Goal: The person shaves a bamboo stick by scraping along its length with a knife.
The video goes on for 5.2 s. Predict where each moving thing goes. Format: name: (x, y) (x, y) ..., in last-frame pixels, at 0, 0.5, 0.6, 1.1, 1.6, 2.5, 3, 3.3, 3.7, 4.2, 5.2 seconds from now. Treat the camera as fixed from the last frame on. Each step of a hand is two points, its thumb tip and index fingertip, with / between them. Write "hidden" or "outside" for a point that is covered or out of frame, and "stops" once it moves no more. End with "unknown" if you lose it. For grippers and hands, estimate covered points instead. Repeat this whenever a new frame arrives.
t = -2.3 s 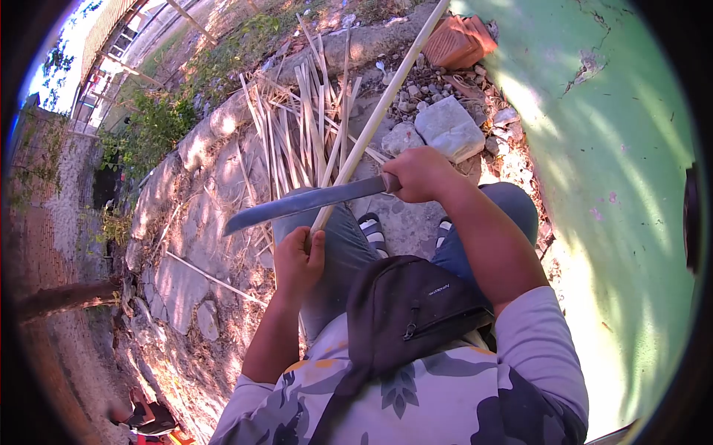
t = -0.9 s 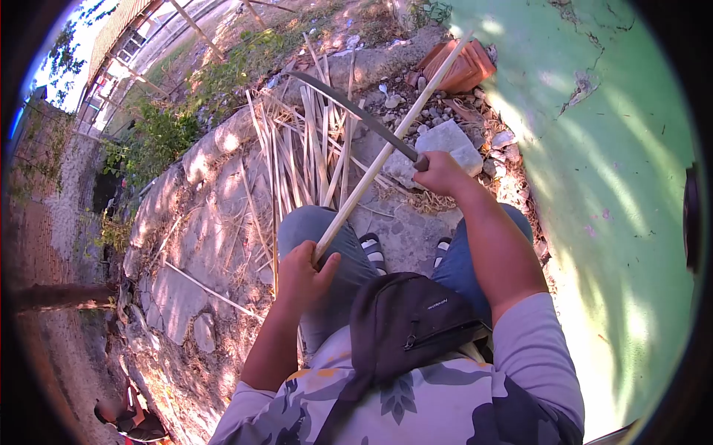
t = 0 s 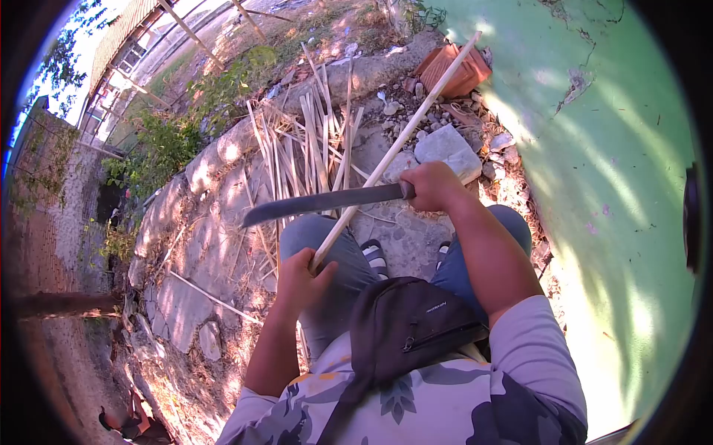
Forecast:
long knife: (331, 200) (323, 219) (327, 213) (322, 177) (348, 130) (348, 133) (329, 185) (327, 181) (321, 177) (318, 182) (333, 143)
bamboo stick: (396, 148) (385, 132) (394, 140) (371, 129) (391, 143) (380, 135) (381, 135) (373, 140) (351, 181) (346, 182) (362, 151)
left hand: (333, 266)/(317, 265) (331, 262)/(314, 266) (329, 263)/(314, 267) (328, 262)/(316, 263) (333, 267)/(317, 264) (330, 262)/(314, 266) (331, 263)/(314, 263) (327, 258)/(314, 264) (328, 255)/(317, 260) (327, 252)/(317, 260) (329, 260)/(315, 262)
right hand: (409, 194)/(411, 187) (405, 203)/(402, 195) (407, 199)/(405, 192) (406, 196)/(408, 189) (414, 185)/(416, 178) (404, 181)/(414, 169) (406, 192)/(411, 181) (402, 195)/(408, 183) (395, 191)/(401, 177) (392, 193)/(400, 183) (397, 186)/(404, 182)

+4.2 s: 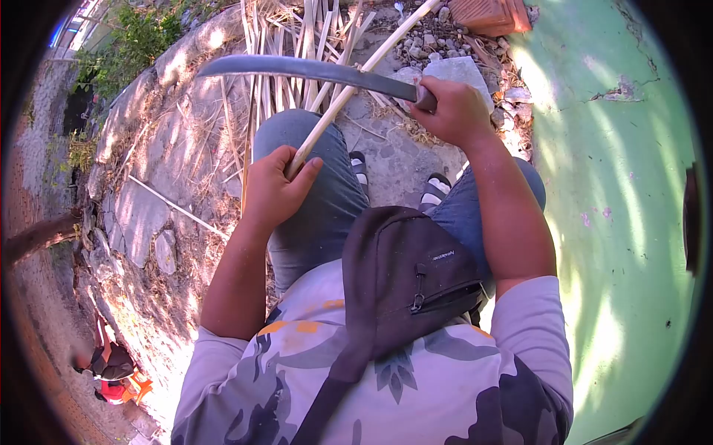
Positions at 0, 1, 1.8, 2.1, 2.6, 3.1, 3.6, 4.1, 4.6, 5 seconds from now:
long knife: (321, 71) (351, 30) (313, 140) (388, 13) (335, 47) (326, 62) (322, 84) (312, 103) (317, 101) (331, 84)
bamboo stick: (360, 78) (392, 46) (412, 59) (406, 44) (417, 33) (379, 29) (394, 71) (384, 87) (370, 95) (362, 98)
left hand: (317, 162)/(300, 170) (319, 173)/(298, 173) (320, 177)/(298, 173) (312, 173)/(295, 173) (299, 167)/(296, 171) (287, 192)/(282, 183) (270, 227)/(269, 235) (270, 231)/(269, 244) stops
right hand: (414, 106)/(426, 98) (420, 100)/(427, 97) (409, 121)/(413, 113) (435, 90)/(444, 92) (432, 97)/(437, 85) (436, 98)/(441, 90) (429, 107)/(434, 98) (415, 121)/(419, 117) (414, 124)/(418, 122) (417, 120)/(419, 116)

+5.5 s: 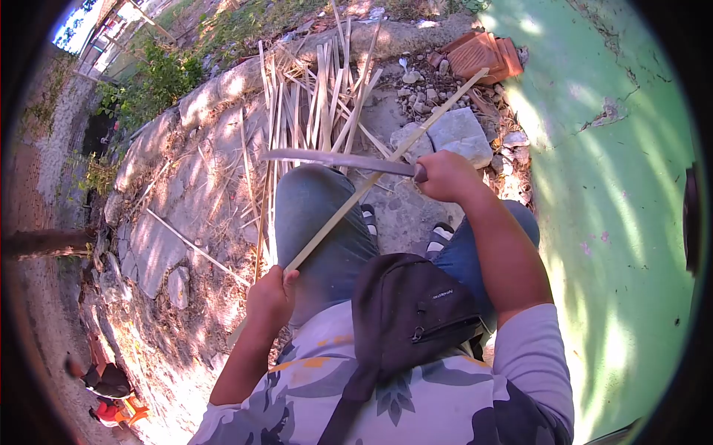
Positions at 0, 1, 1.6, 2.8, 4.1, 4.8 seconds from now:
long knife: (343, 160) (334, 158) (345, 136) (379, 107) (336, 169) (360, 122)
bamboo stick: (382, 170) (376, 152) (377, 158) (370, 174) (391, 164) (373, 155)
right hand: (424, 180)/(424, 175) (415, 178)/(419, 176) (421, 171)/(421, 170) (435, 162)/(437, 158) (424, 180)/(424, 177) (425, 166)/(426, 162)

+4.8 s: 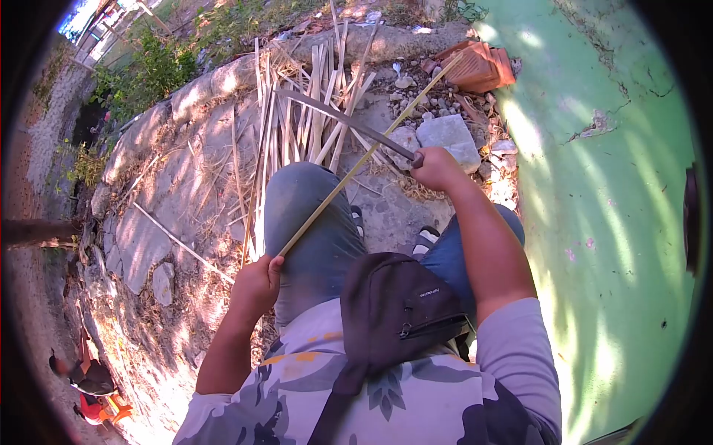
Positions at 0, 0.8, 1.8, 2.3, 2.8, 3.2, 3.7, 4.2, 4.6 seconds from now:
long knife: (353, 123) (331, 162) (359, 158) (329, 167) (335, 156) (328, 167) (335, 154) (354, 140) (346, 151)
bamboo stick: (365, 157) (380, 156) (374, 177) (388, 163) (387, 156) (386, 153) stops
right hand: (415, 169)/(416, 166) (412, 180)/(420, 176) (427, 187)/(446, 181) (401, 200)/(419, 195) (406, 192)/(424, 188) (399, 202)/(417, 192) (405, 190)/(423, 183) (421, 181)/(436, 174) (412, 191)/(428, 185)

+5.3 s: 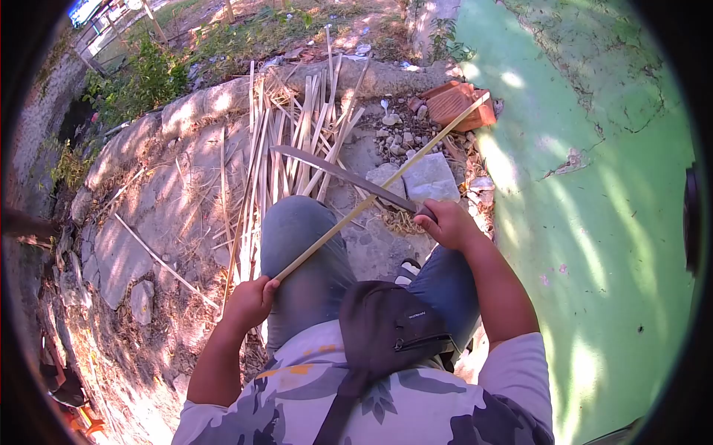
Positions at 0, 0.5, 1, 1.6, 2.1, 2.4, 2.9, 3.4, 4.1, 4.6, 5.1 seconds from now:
long knife: (354, 179) (365, 159) (381, 149) (385, 146) (403, 136) (349, 180) (384, 150) (403, 135) (360, 169) (380, 160) (406, 143)
bamboo stick: (381, 189) (376, 189) (377, 190) (375, 193) (378, 190) (386, 191) (380, 192) (379, 193) (384, 197) (385, 208) (378, 205)
right hand: (412, 219)/(425, 216) (411, 204)/(424, 204) (417, 197)/(431, 200) (424, 189)/(435, 195) (435, 180)/(441, 184) (406, 223)/(419, 218) (424, 198)/(432, 200) (433, 181)/(438, 184) (406, 212)/(419, 209) (416, 205)/(426, 206) (433, 188)/(442, 193)

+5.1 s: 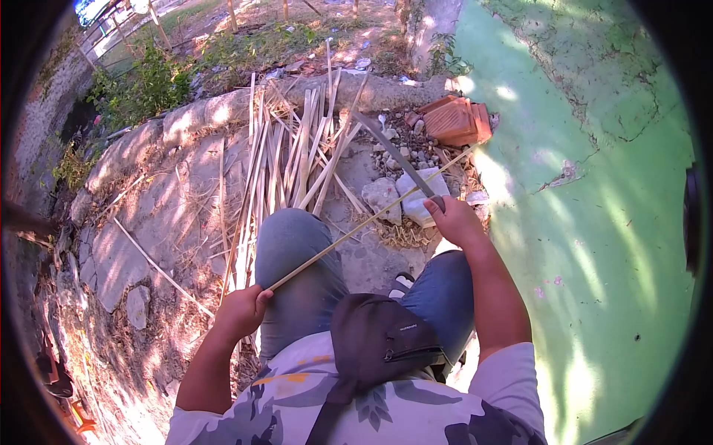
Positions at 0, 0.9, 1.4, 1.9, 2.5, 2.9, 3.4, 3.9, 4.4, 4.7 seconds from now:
long knife: (399, 158) (331, 201) (317, 209) (379, 168) (379, 159) (390, 159) (331, 202) (364, 173) (386, 166) (348, 190)
bamboo stick: (371, 219) (378, 208) (382, 207) (379, 214) (373, 208) (373, 205) (381, 204) (373, 210) (375, 212) (380, 209)
right hand: (425, 203)/(435, 207) (388, 238)/(408, 234) (372, 250)/(388, 247) (408, 215)/(419, 221) (404, 208)/(414, 213) (416, 210)/(427, 216) (386, 243)/(403, 240) (397, 224)/(410, 227) (410, 212)/(418, 217) (395, 235)/(411, 235)

